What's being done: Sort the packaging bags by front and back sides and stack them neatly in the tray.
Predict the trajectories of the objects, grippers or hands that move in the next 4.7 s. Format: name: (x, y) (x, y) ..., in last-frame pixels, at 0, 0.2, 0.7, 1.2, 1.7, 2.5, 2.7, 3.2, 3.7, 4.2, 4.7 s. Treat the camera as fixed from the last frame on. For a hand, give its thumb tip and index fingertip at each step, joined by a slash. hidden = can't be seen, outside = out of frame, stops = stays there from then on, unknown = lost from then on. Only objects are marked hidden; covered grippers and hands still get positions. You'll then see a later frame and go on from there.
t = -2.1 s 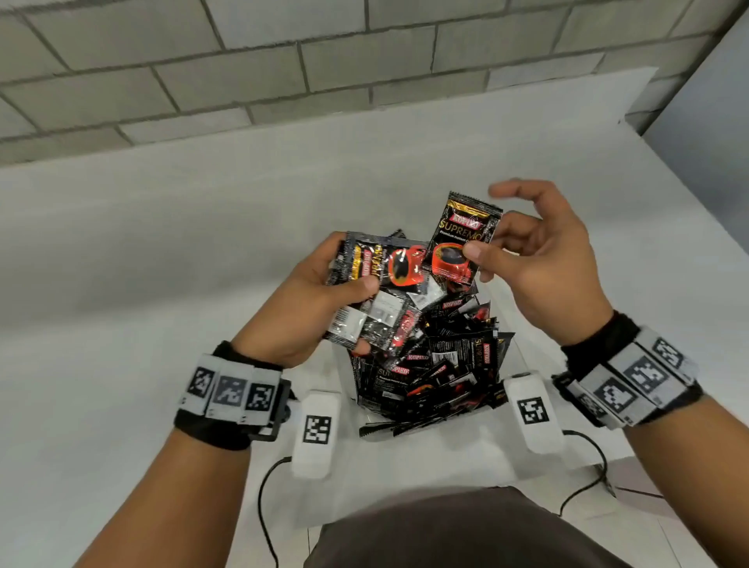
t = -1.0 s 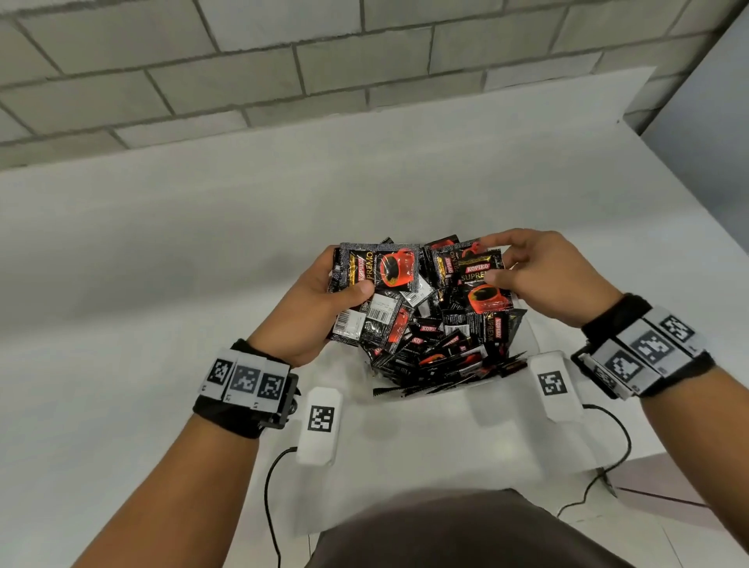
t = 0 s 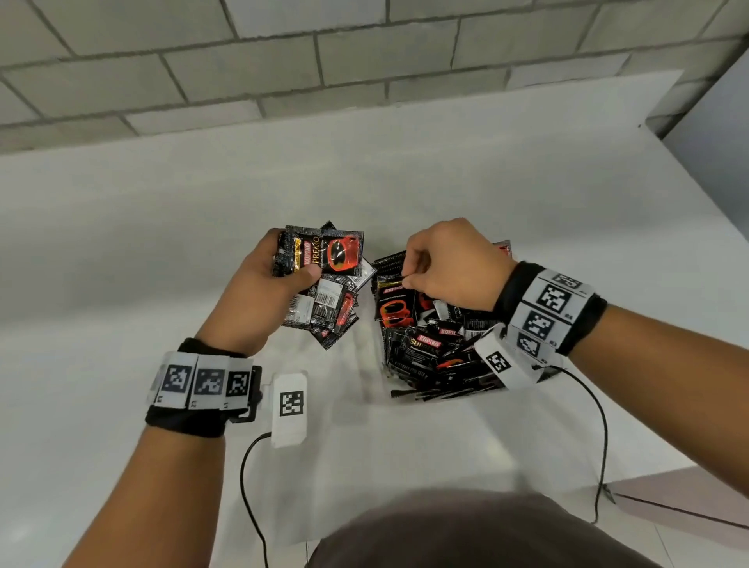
bunch of black coffee sachets: (322, 285) (311, 279) (370, 297) (329, 288) (329, 304) (335, 285) (359, 278) (382, 265) (377, 280) (368, 266) (388, 276)
black coffee sachet: (325, 252) (314, 246) (382, 263) (430, 249) (397, 302) (395, 315) hidden hidden hidden hidden hidden
black coffee sachet: hidden hidden hidden (356, 260) (354, 284) (357, 265) (382, 253) (404, 272) (429, 246) (406, 275) (427, 280)
left hand: (314, 266)/(312, 242) (303, 262)/(300, 237) (367, 278)/(367, 248) (323, 270)/(319, 242) (324, 285)/(321, 257) (329, 264)/(323, 233) (356, 257)/(350, 224) (402, 252)/(383, 223) (384, 264)/(373, 239) (371, 255)/(358, 237) (406, 279)/(393, 238)
right hand: (407, 279)/(408, 278) (406, 296)/(407, 295) (388, 242)/(400, 239) (438, 267)/(432, 193) (403, 279)/(398, 277) (407, 274)/(405, 263) (382, 289)/(405, 255) (393, 301)/(406, 267) (437, 257)/(442, 242) (433, 294)/(403, 264) (429, 291)/(427, 223)

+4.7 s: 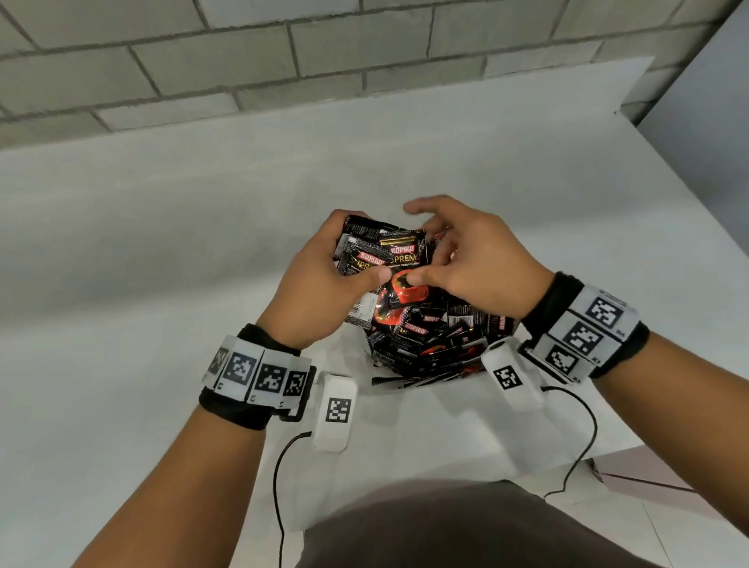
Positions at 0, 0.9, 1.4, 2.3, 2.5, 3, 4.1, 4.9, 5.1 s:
bunch of black coffee sachets: (369, 265) (309, 271) (314, 269) (321, 265) (316, 267) (294, 268) (295, 275) (295, 276) (304, 273)
black coffee sachet: (406, 267) (381, 299) (383, 305) hidden hidden hidden hidden hidden hidden
black coffee sachet: hidden (316, 294) (325, 293) (377, 284) (404, 277) (411, 266) (376, 304) (376, 314) (376, 314)
left hand: (386, 267)/(372, 226) (313, 261)/(293, 229) (318, 258)/(297, 227) (331, 254)/(316, 228) (314, 253)/(299, 228) (291, 255)/(274, 229) (292, 261)/(275, 236) (292, 260)/(274, 234) (299, 258)/(286, 234)
right hand: (410, 278)/(405, 210) (393, 288)/(391, 286) (374, 278)/(388, 258) (398, 275)/(377, 256) (417, 260)/(410, 249) (403, 272)/(404, 262) (384, 306)/(381, 281) (387, 290)/(380, 293) (374, 261)/(376, 266)

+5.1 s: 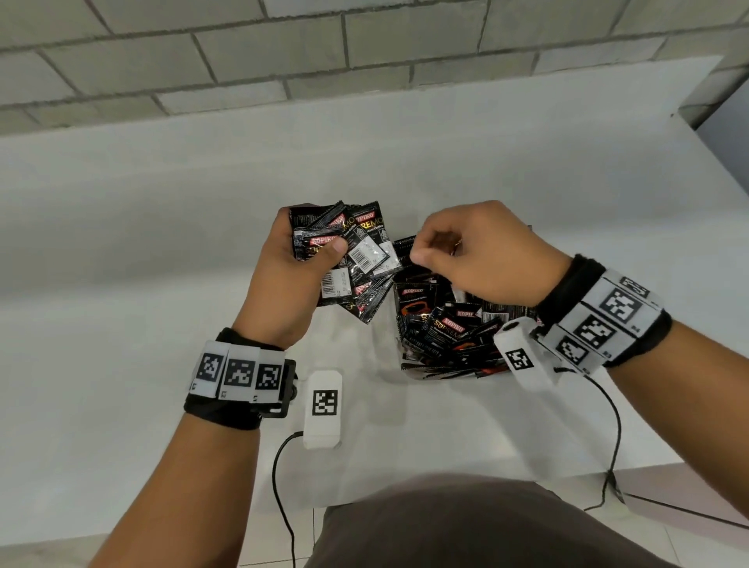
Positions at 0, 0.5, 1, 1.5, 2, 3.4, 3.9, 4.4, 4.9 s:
bunch of black coffee sachets: (345, 258) (401, 270) (393, 268) (384, 271) (392, 273) (329, 255) (327, 261) (344, 267) (347, 269)
black coffee sachet: hidden hidden (443, 233) (462, 227) (452, 225) (418, 287) (412, 296) hidden hidden
black coffee sachet: hidden hidden hidden hidden hidden (328, 232) (326, 239) (352, 251) (353, 250)
left hand: (341, 242)/(331, 218) (406, 258)/(400, 231) (386, 254)/(381, 237) (381, 255)/(375, 234) (394, 262)/(391, 236) (335, 250)/(319, 225) (332, 255)/(318, 230) (353, 264)/(342, 229) (354, 262)/(342, 231)
right hand: (415, 250)/(417, 256) (418, 272)/(426, 268) (438, 245)/(457, 250) (460, 214)/(472, 227) (443, 228)/(440, 205) (428, 281)/(429, 274) (424, 289)/(436, 274) (416, 320)/(413, 314) (422, 330)/(410, 321)

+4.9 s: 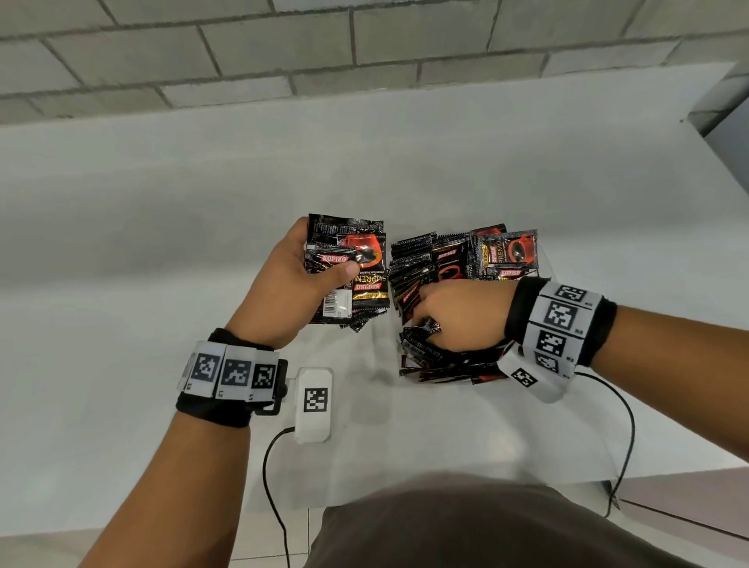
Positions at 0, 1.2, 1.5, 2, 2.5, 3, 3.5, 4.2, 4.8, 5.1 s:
bunch of black coffee sachets: (349, 269) (331, 273) (325, 272) (332, 271) (334, 271) (335, 274) (359, 282) (364, 259) (350, 265) (330, 265)
black coffee sachet: (421, 329) (407, 309) (410, 292) (411, 302) hidden hidden hidden hidden hidden hidden
black coffee sachet: (355, 251) (336, 249) (329, 246) (336, 246) (339, 246) (341, 249) (365, 263) (371, 231) (470, 215) (433, 298)
left hand: (355, 263)/(345, 231) (337, 267)/(324, 238) (333, 264)/(319, 236) (338, 264)/(325, 235) (341, 265)/(328, 236) (341, 267)/(329, 237) (364, 278)/(356, 249) (373, 252)/(360, 222) (356, 261)/(347, 231) (336, 261)/(326, 232)
right hand: (422, 332)/(410, 323) (403, 314)/(394, 304) (411, 293)/(407, 285) (417, 297)/(422, 282) (404, 318)/(402, 236) (407, 315)/(398, 238) (452, 293)/(454, 283) (401, 255)/(425, 243) (468, 238)/(487, 223) (440, 290)/(432, 280)

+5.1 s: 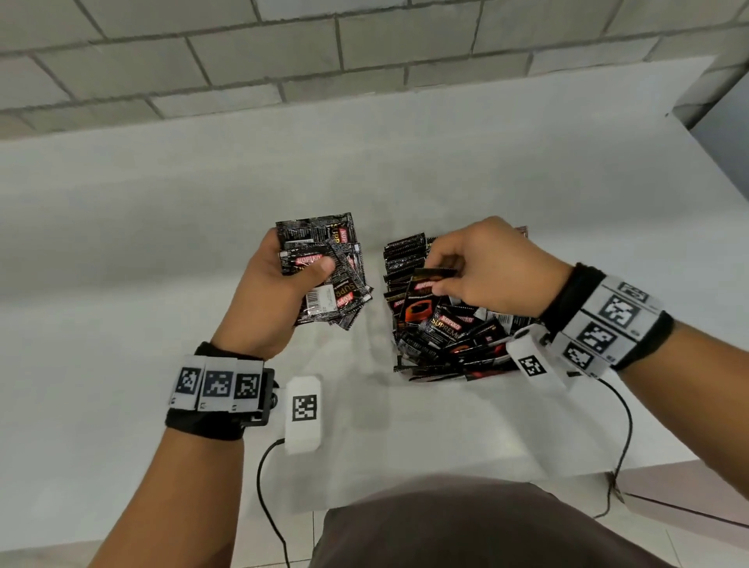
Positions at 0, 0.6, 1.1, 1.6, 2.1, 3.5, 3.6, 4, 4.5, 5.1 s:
bunch of black coffee sachets: (323, 268) (326, 277) (336, 265) (354, 272) (365, 271) (332, 270) (331, 271) (339, 269) (352, 274) (359, 284)
black coffee sachet: (426, 297) (410, 309) hidden hidden hidden hidden hidden hidden hidden hidden
black coffee sachet: hidden hidden (361, 275) (406, 244) (419, 269) (407, 311) (405, 313) hidden hidden hidden
black coffee sachet: hidden hidden hidden hidden hidden (356, 283) (355, 284) (364, 281) (383, 283) (419, 243)
left hand: (329, 264)/(319, 236) (332, 271)/(322, 244) (342, 258)/(330, 233) (365, 259)/(355, 234) (384, 264)/(374, 240) (339, 264)/(328, 240) (338, 266)/(327, 241) (348, 262)/(338, 239) (361, 266)/(355, 242) (364, 276)/(358, 256)
right hand: (433, 289)/(425, 280) (424, 301)/(436, 298) (386, 277)/(426, 267) (415, 256)/(416, 236) (435, 242)/(424, 237) (411, 309)/(428, 305) (399, 308)/(425, 305) (394, 265)/(417, 269) (394, 269)/(412, 266) (450, 219)/(435, 210)

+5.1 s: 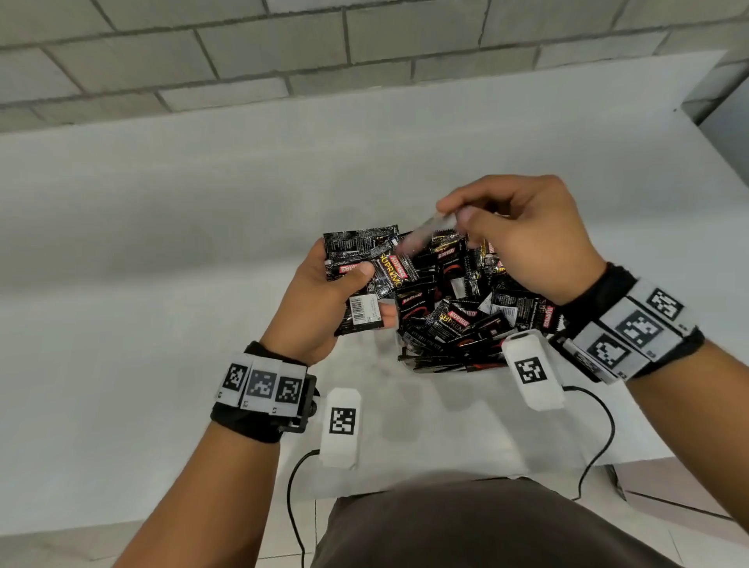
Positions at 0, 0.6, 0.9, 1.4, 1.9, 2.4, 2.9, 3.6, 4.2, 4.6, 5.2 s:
bunch of black coffee sachets: (365, 275) (321, 262) (330, 277) (343, 276) (362, 267) (363, 268) (320, 263) (342, 264) (354, 254) (340, 271) (383, 355)
black coffee sachet: (426, 233) (419, 286) (415, 303) hidden hidden hidden hidden hidden hidden hidden hidden
black coffee sachet: (394, 271) (346, 259) (356, 272) (367, 272) (406, 257) (404, 237) (416, 297) (412, 307) (412, 307) (412, 307) hidden
black coffee sachet: hidden hidden hidden hidden hidden hidden (325, 266) (352, 265) (463, 206) (456, 238) (426, 289)
left hand: (371, 267)/(364, 248) (324, 260)/(316, 239) (332, 270)/(327, 249) (344, 277)/(341, 249) (372, 265)/(366, 240) (373, 254)/(372, 237) (328, 254)/(322, 241) (339, 286)/(345, 246) (356, 261)/(357, 242) (341, 273)/(344, 260) (387, 367)/(390, 356)
right hand: (457, 210)/(442, 201) (435, 283)/(436, 268) (425, 294)/(425, 287) (425, 300)/(429, 277) (425, 241)/(430, 231) (432, 244)/(446, 226) (433, 284)/(432, 278) (405, 297)/(415, 265) (448, 229)/(469, 221) (452, 241)/(427, 209) (438, 279)/(432, 272)

